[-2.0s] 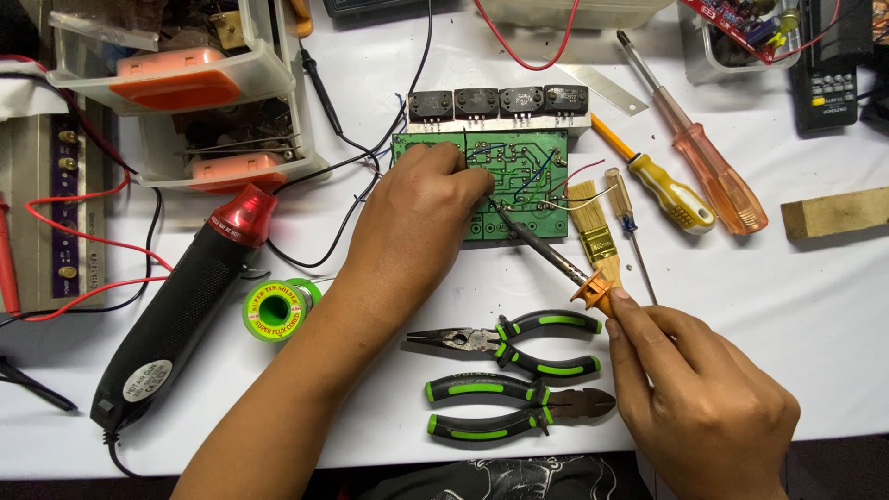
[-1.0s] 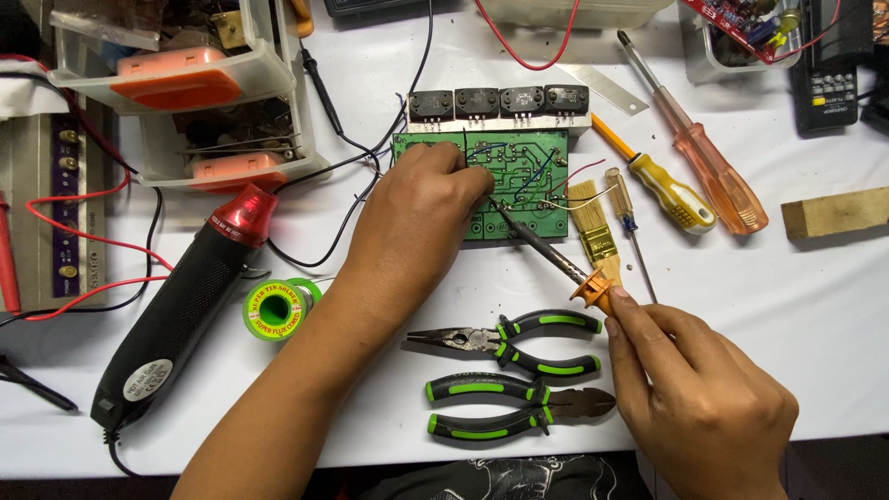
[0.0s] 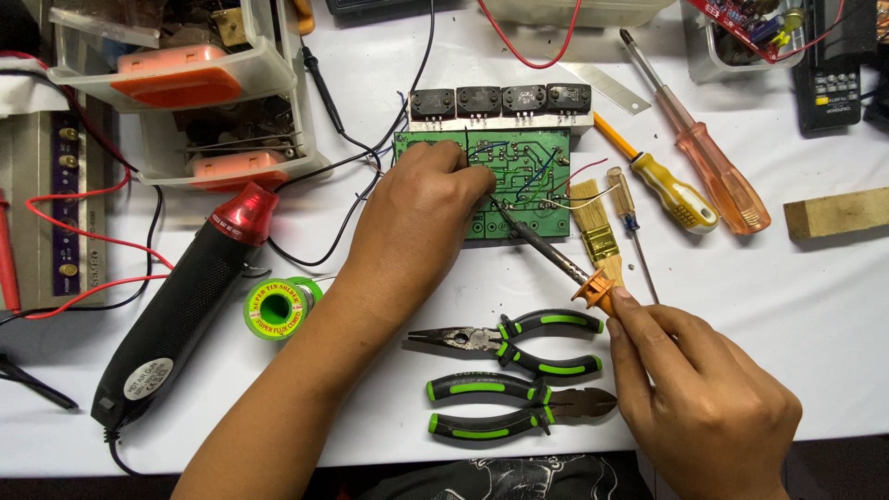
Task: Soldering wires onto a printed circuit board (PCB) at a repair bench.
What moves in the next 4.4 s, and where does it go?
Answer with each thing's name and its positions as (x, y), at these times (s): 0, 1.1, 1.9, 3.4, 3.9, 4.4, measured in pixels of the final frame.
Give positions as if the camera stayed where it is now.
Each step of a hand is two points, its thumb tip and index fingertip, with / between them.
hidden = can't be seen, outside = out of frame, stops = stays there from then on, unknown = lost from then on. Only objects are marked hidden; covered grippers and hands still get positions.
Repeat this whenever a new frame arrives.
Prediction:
orange-handled soldering iron: (599, 290) (599, 290) hidden hidden hidden outside
left hand: (460, 201)/(456, 203) (462, 198)/(458, 203) (463, 192)/(472, 196) (471, 187)/(485, 182) (467, 186)/(481, 183) (474, 203)/(477, 196)

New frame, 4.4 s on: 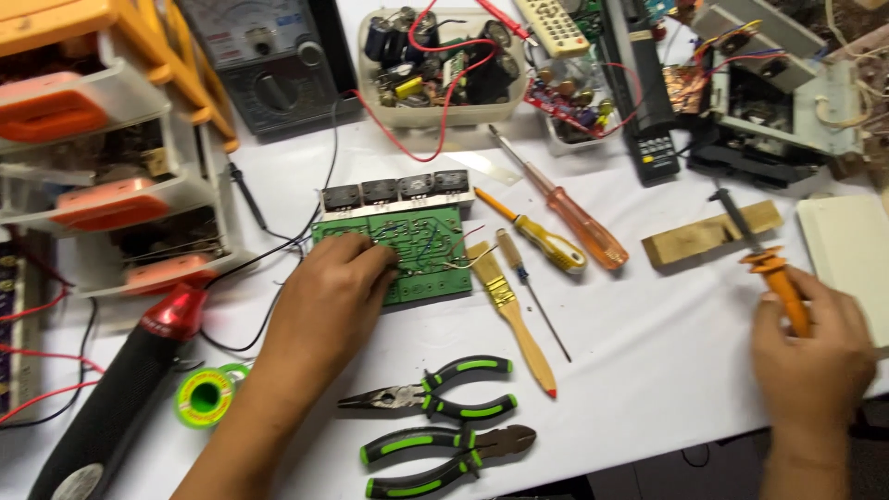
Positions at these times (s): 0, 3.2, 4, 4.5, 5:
orange-handled soldering iron: (768, 264) (756, 284) stops
short piece of solder wire: hidden hidden (413, 321) (431, 310) (415, 312)
left hand: (387, 275)/(388, 268) (369, 327)/(365, 325) (419, 309)/(419, 312) (428, 309)/(430, 313) (419, 312)/(417, 305)
right hand: (778, 298)/(789, 269) (585, 334)/(596, 299) (426, 319)/(436, 335) (446, 281)/(462, 300) (429, 312)/(427, 297)

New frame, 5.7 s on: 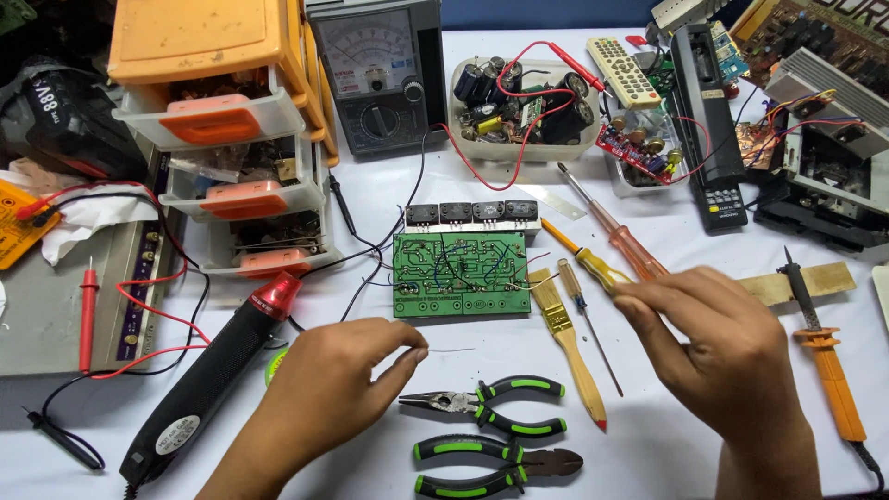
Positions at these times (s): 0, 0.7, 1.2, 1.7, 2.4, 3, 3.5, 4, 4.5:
orange-handled soldering iron: (818, 339) (818, 339) (818, 339) (818, 339) (866, 339) (733, 285) (688, 307) (675, 310) (668, 307)
short piece of solder wire: (442, 349) (440, 338) (440, 338) (449, 334) (538, 287) hidden hidden (555, 248) (556, 250)
left hand: (417, 353)/(417, 349) (432, 347)/(436, 320) (390, 310)/(394, 286) (407, 348)/(415, 342) (505, 309)/(496, 312) (500, 254)/(498, 252) (523, 242)/(514, 247) stops
right hand: (619, 300)/(620, 295) (674, 370)/(642, 335) (691, 392)/(692, 355) (816, 397)/(875, 391) (848, 381)/(880, 355) (738, 314)/(741, 302) (699, 334)/(695, 324) (688, 336)/(684, 327) (682, 335)/(679, 325)

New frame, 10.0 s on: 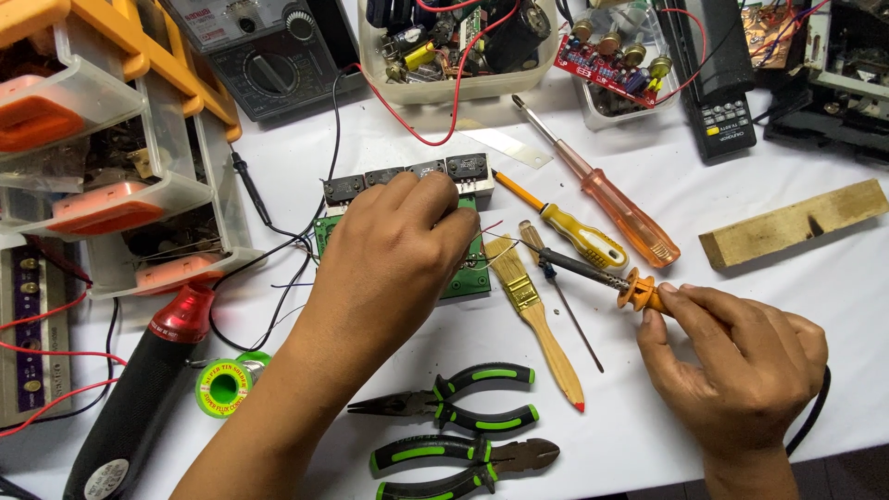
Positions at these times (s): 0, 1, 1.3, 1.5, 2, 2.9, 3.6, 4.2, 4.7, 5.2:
orange-handled soldering iron: (640, 292) (640, 292) (640, 292) (641, 291) (644, 290) (663, 279) (679, 277) (682, 277) (662, 289) (649, 289)
short piece of solder wire: (496, 235) (496, 235) (496, 234) (496, 234) (496, 234) (446, 298) (424, 266) (484, 270) (468, 281) (466, 283)
left hand: (448, 224)/(439, 245) (449, 224)/(439, 244) (452, 221)/(438, 244) (451, 221)/(438, 245) (451, 219)/(434, 245) (460, 291)/(439, 303) (439, 262)/(434, 274) (489, 271)/(482, 274) (468, 286)/(453, 292) (462, 292)/(450, 298)
right hand: (668, 297)/(665, 296) (665, 296)/(665, 294) (667, 298)/(666, 295) (665, 297)/(666, 297) (671, 296)/(670, 292) (691, 298)/(695, 287) (707, 293)/(712, 282) (709, 295)/(713, 282) (692, 303)/(692, 290) (678, 301)/(677, 291)

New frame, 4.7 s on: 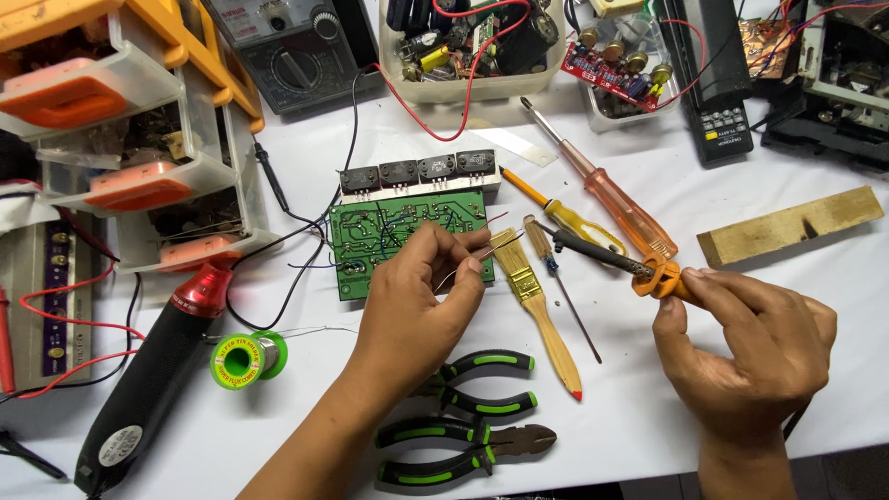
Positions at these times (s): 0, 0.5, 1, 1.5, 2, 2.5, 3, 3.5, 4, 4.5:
orange-handled soldering iron: (660, 278) (647, 278) (642, 280) stops
right hand: (687, 292)/(688, 279) (675, 290)/(673, 280) stops

